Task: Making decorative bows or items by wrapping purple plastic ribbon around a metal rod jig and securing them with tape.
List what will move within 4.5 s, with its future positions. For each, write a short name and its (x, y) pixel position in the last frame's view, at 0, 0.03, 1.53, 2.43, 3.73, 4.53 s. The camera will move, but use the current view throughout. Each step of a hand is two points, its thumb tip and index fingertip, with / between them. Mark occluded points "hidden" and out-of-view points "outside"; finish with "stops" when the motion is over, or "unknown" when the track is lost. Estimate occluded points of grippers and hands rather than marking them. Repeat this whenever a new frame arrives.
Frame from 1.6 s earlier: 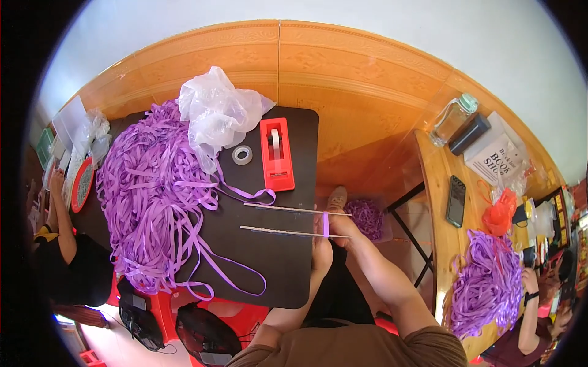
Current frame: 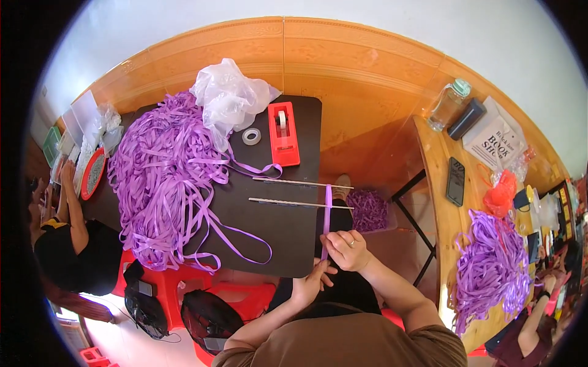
purple ribbon strip: (328, 209) (328, 209) (332, 195) (328, 202) (323, 197) (329, 197)
left hand: (322, 262)/(327, 263) (322, 262)/(327, 264) (333, 223)/(337, 216) (328, 204)/(330, 194) (328, 209)/(328, 203) (310, 197)/(335, 206)
right hand: (331, 249)/(327, 239) (331, 249)/(326, 239) (341, 174)/(336, 170) (326, 202)/(322, 202) (353, 217)/(351, 211) (339, 228)/(337, 211)

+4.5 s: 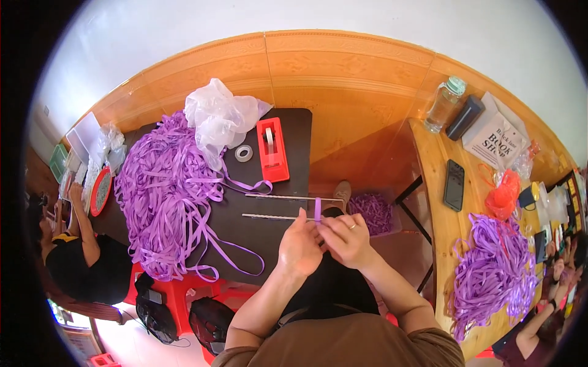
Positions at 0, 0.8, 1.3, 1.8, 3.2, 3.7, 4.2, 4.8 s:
purple ribbon strip: (318, 210) (318, 209) (319, 210) (318, 210) (316, 222) (319, 220) (319, 211) (320, 213)
piece of clear tape: hidden hidden hidden hidden (276, 160) (288, 175) (326, 212) (323, 213)
left hand: (300, 211)/(325, 218) (306, 219)/(323, 220) (303, 225)/(322, 226) (297, 218)/(328, 217) stops
right hand: (330, 240)/(325, 224) (319, 241)/(316, 234) (319, 244)/(317, 237) (328, 173)/(326, 171) (279, 173)/(281, 179) (289, 180)/(293, 181) (330, 211)/(336, 210) (326, 216)/(332, 213)

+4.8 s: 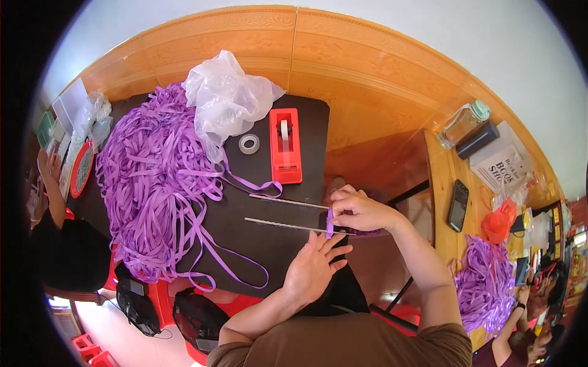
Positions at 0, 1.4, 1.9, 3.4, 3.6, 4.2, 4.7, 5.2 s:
right hand: (335, 225)/(341, 222) (352, 224)/(349, 224) (338, 224)/(333, 224) (351, 200)/(325, 198) (350, 203)/(324, 197) (351, 206)/(340, 195) (335, 220)/(344, 194) (330, 222)/(325, 197)

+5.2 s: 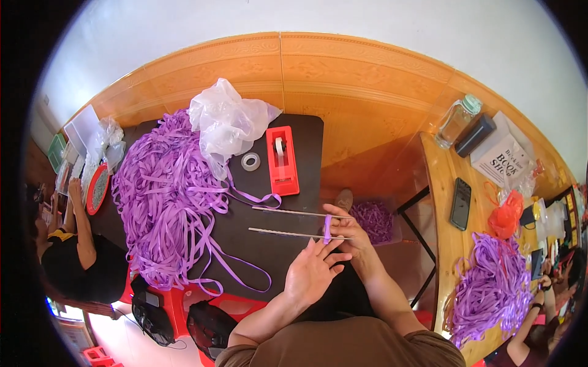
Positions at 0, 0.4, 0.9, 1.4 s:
right hand: (330, 230)/(325, 207) (344, 226)/(341, 207) (340, 218)/(327, 198) (338, 220)/(329, 201)

